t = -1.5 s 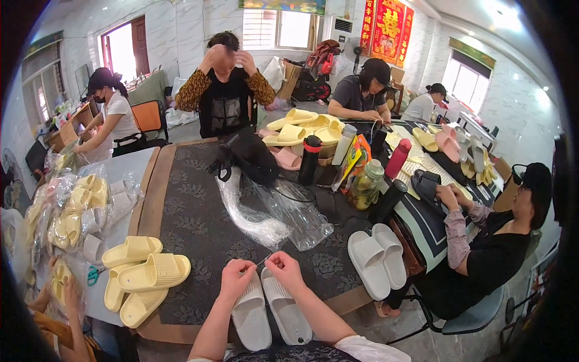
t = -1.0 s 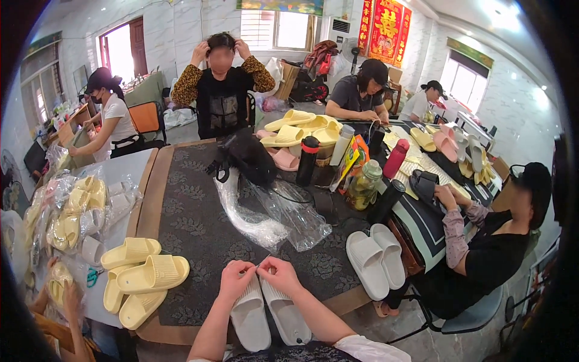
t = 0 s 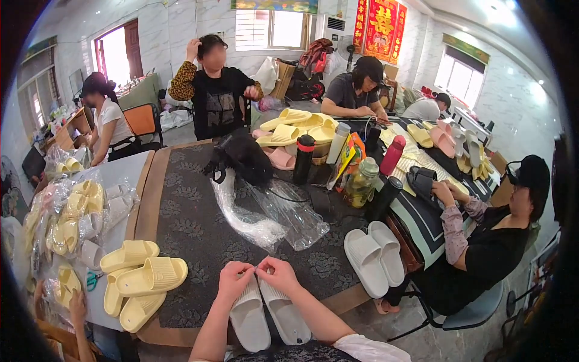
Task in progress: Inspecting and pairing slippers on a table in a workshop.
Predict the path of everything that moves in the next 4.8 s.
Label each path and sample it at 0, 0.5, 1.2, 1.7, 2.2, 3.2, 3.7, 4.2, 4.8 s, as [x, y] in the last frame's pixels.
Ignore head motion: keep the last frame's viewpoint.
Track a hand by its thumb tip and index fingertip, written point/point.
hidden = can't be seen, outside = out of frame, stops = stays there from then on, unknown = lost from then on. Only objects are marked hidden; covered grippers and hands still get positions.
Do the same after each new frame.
thin clear plastic tag fastener: [255, 267] [257, 262] [258, 263] [258, 265] [255, 265] [256, 265] [258, 261] [259, 261] [264, 257]
right hand: [259, 270]/[262, 269] [263, 265]/[265, 264] [263, 265]/[265, 264] [260, 268]/[263, 267] [262, 265]/[265, 264] [262, 266]/[265, 265] [263, 264]/[266, 264] [267, 260]/[270, 261] [273, 314]/[288, 308]

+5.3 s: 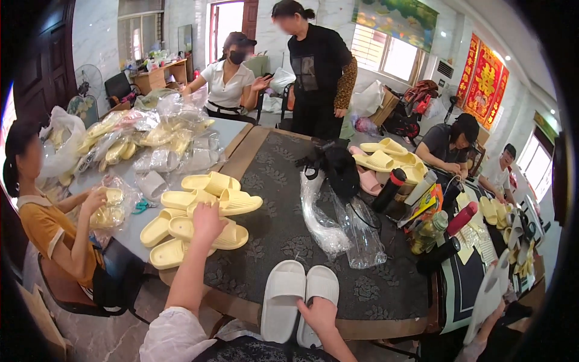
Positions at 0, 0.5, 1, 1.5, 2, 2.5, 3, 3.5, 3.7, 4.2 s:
light grey slipper: [282, 300] [334, 295] [390, 299] [396, 293] stops
light grey slipper: [318, 304] [361, 305] [415, 304] stops
pale yellow slipper: [188, 200] [226, 174] [299, 243] [297, 247] [296, 262] [286, 302] [275, 304] [281, 301] stops
pale yellow slipper: [228, 204] [207, 168] [330, 277] [316, 300] [318, 302] [312, 306] [313, 310] [314, 309] [310, 315] [310, 315]
left hand: [225, 217]/[218, 199] [208, 199]/[204, 198] [308, 299]/[308, 287] [303, 278]/[304, 260] [295, 285]/[284, 265] [299, 288]/[292, 277] [296, 281]/[296, 275] [303, 265]/[302, 264] [302, 268]/[302, 267] [308, 267]/[307, 264]
right hand: [296, 301]/[311, 308] [350, 301]/[355, 308] [406, 297]/[410, 304] [383, 299]/[406, 294] [325, 307]/[340, 289] [318, 305]/[322, 281] [320, 312]/[325, 289] [314, 281]/[320, 270] [304, 274]/[307, 268] [319, 268]/[323, 263]

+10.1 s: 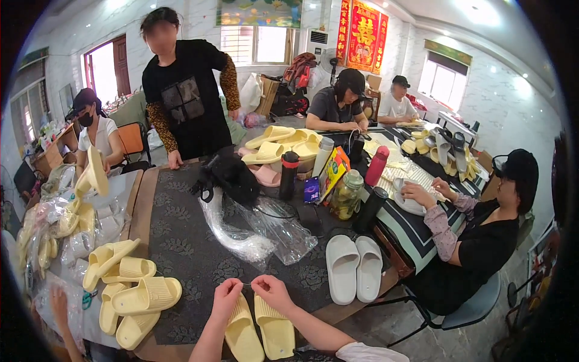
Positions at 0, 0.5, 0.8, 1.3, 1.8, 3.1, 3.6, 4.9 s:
pale yellow slipper: [275, 326] [275, 326] [275, 326] [275, 326] [275, 326] [275, 326] [275, 326] [273, 310]
pale yellow slipper: [96, 266] [96, 266] [96, 266] [96, 266] [96, 266] [96, 266] [96, 266] [89, 220]
pale yellow slipper: [118, 255] [118, 255] [118, 255] [118, 255] [118, 255] [118, 255] [118, 255] [65, 224]
left hand: [243, 286]/[243, 286] [244, 286]/[245, 286] [243, 288]/[244, 288] [242, 286]/[242, 285] [244, 287]/[245, 288] [247, 286]/[247, 286] [237, 279]/[238, 276] [85, 255]/[77, 252]
right hand: [254, 285]/[254, 283] [254, 285]/[255, 282] [252, 287]/[253, 284] [255, 284]/[255, 282] [252, 287]/[253, 284] [256, 285]/[256, 284] [264, 280]/[267, 277] [246, 325]/[265, 311]

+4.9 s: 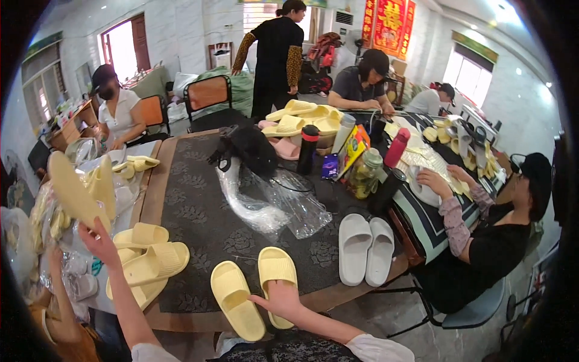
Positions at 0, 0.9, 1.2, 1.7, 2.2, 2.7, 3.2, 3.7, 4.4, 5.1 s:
pale yellow slipper: [237, 300] [346, 248] [336, 246] stops
pale yellow slipper: [279, 285] [379, 238] [372, 238] [368, 247] stops
pale yellow slipper: [101, 188] [183, 257] [211, 268] [219, 267] [237, 288] [238, 293] [243, 299] stops
pale yellow slipper: [77, 193] [212, 251] [269, 264] [273, 271] [273, 271] [269, 282] [272, 286] [272, 292] stops
left hand: [95, 222]/[87, 220] [228, 293]/[212, 277] [273, 299]/[263, 280] [221, 274]/[206, 248] [226, 292]/[217, 282] [245, 262]/[237, 257] [248, 262]/[243, 259] [243, 249]/[241, 249] [245, 249]/[245, 247] [246, 253]/[247, 253]
right hand: [249, 298]/[270, 286] [364, 246]/[370, 251] [356, 250]/[366, 243] [352, 255]/[361, 250] [305, 264]/[313, 255] [283, 278]/[274, 267] [266, 266]/[270, 262] [248, 254]/[251, 249] stops

